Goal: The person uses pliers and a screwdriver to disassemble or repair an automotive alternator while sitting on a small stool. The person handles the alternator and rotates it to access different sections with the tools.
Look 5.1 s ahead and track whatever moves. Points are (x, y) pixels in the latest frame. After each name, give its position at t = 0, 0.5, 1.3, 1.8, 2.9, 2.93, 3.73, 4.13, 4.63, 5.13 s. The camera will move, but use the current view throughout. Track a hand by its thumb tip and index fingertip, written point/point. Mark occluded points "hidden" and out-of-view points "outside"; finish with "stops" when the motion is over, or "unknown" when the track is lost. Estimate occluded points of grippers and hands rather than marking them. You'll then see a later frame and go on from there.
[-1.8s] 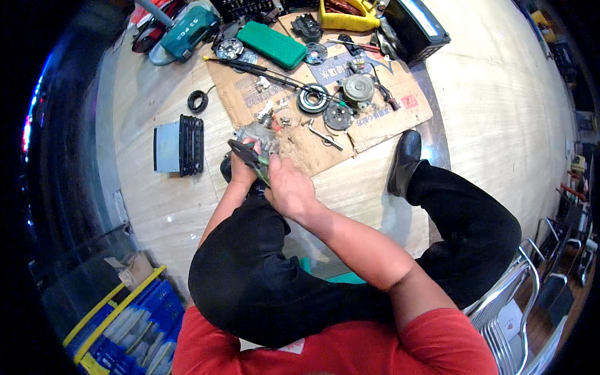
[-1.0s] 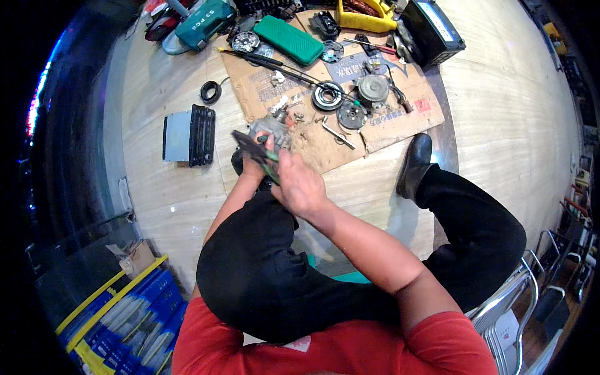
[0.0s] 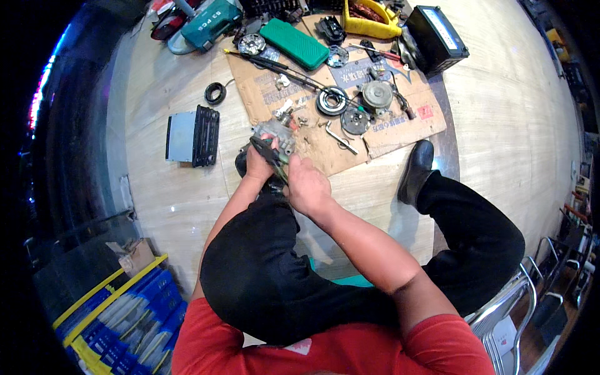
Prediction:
green-handled pliers: (274, 159) (276, 158) (265, 154) (265, 158) (267, 155) (262, 158) (298, 170) (313, 161) (289, 146) (275, 149)
green-handled screwdriver: hidden hidden (267, 139) (266, 141) (266, 141) (267, 141) (270, 140) (275, 139) (281, 133) (266, 136)
right hand: (283, 189)/(291, 166) (289, 182)/(297, 159) (285, 186)/(294, 156) (287, 188)/(294, 163) (286, 187)/(293, 159) (285, 188)/(293, 159) (298, 196)/(306, 168) (332, 167)/(300, 168) (300, 180)/(301, 140) (294, 180)/(290, 140)

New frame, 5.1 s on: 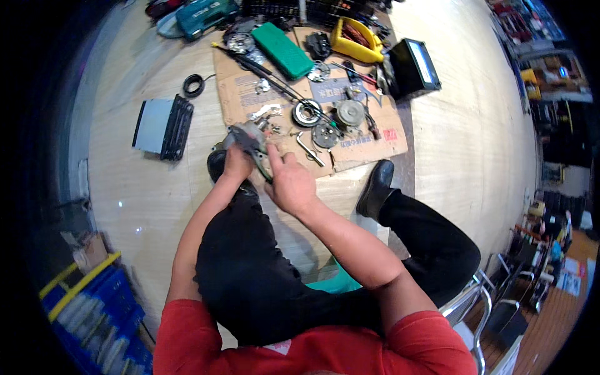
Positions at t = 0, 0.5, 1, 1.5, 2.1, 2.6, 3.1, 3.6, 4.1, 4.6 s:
green-handled pliers: (255, 153) (254, 178) (255, 176) (256, 155) (265, 158) (262, 158) (265, 154) (262, 155) (260, 154) (252, 157)
green-handled screwdriver: (241, 139) (226, 139) (232, 146) (240, 144) hidden hidden hidden hidden hidden hidden
left hand: (254, 146)/(256, 139) (233, 136)/(236, 134) (238, 143)/(239, 140) (243, 143)/(243, 143) stops
right hand: (268, 185)/(271, 146) (256, 217)/(261, 176) (255, 212)/(258, 175) (259, 191)/(261, 151) (264, 190)/(262, 154) (262, 190)/(258, 153) (263, 188)/(258, 152) (263, 188)/(261, 150) (261, 189)/(257, 149) (260, 193)/(256, 155)

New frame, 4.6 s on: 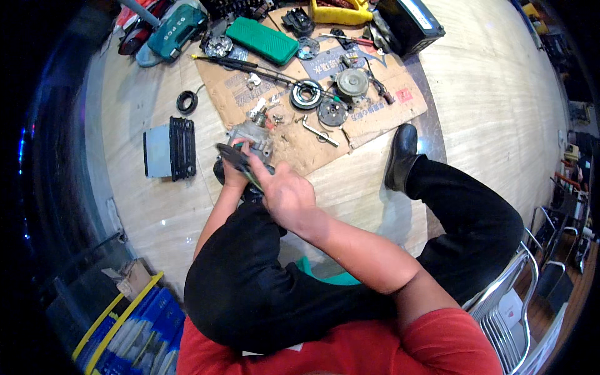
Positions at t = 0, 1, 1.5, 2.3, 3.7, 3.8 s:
green-handled pliers: (242, 164) (242, 162) (236, 162) (343, 163) (350, 166) (350, 166)
green-handled screwdriver: hidden hidden hidden (239, 149) (282, 152) (280, 147)
left hand: (250, 143)/(250, 143) (251, 143)/(251, 142) (248, 142)/(249, 142) (246, 147)/(245, 141) (253, 162)/(248, 130) (249, 163)/(245, 134)
right hand: (270, 193)/(254, 156) (272, 191)/(256, 151) (274, 192)/(260, 152) (341, 181)/(347, 160) (280, 155)/(282, 150) (280, 151)/(280, 145)

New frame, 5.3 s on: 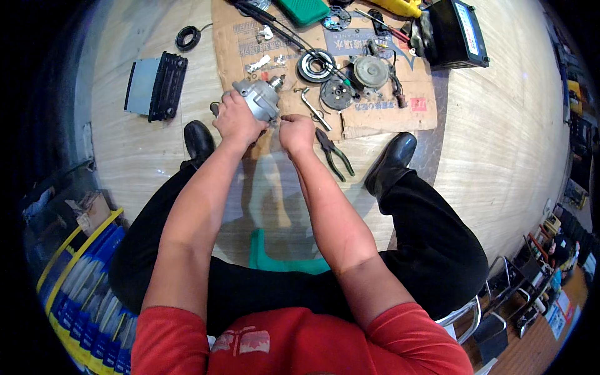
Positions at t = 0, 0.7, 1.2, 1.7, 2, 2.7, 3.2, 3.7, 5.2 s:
green-handled pliers: (333, 154) (333, 154) (333, 154) (333, 154) (333, 154) (333, 154) (320, 152) (290, 123) (224, 113)
green-handled screwdriver: (280, 118) (277, 118) hidden hidden hidden (237, 105) (235, 102) (218, 90) hidden
silver alternator housing: (257, 101) (254, 104) (251, 97) (243, 101) (242, 103) (242, 108) stops
left hand: (262, 124)/(233, 92) (257, 126)/(230, 96) (255, 121)/(236, 89) (265, 119)/(260, 108) (267, 122)/(264, 112) (248, 106)/(246, 101) (243, 100)/(242, 97) (230, 91)/(231, 88) (242, 90)/(242, 84)
right hand: (283, 121)/(282, 119) (280, 124)/(278, 122) (264, 108)/(273, 103) (242, 100)/(263, 96) (247, 101)/(269, 97) (325, 167)/(346, 159) (307, 164)/(320, 165) (275, 147)/(291, 134) (276, 132)/(276, 107)

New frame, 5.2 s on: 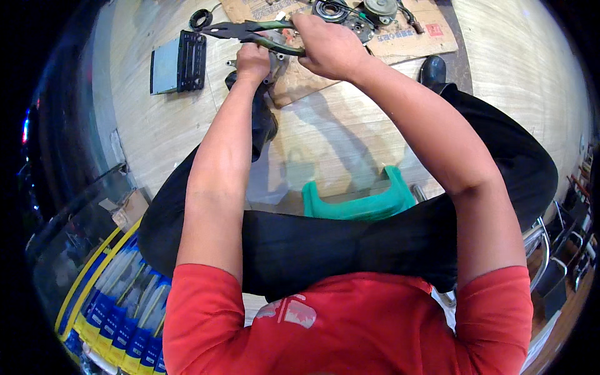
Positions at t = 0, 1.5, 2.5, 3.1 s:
green-handled pliers: (255, 35) (267, 35) (274, 37) (269, 34)

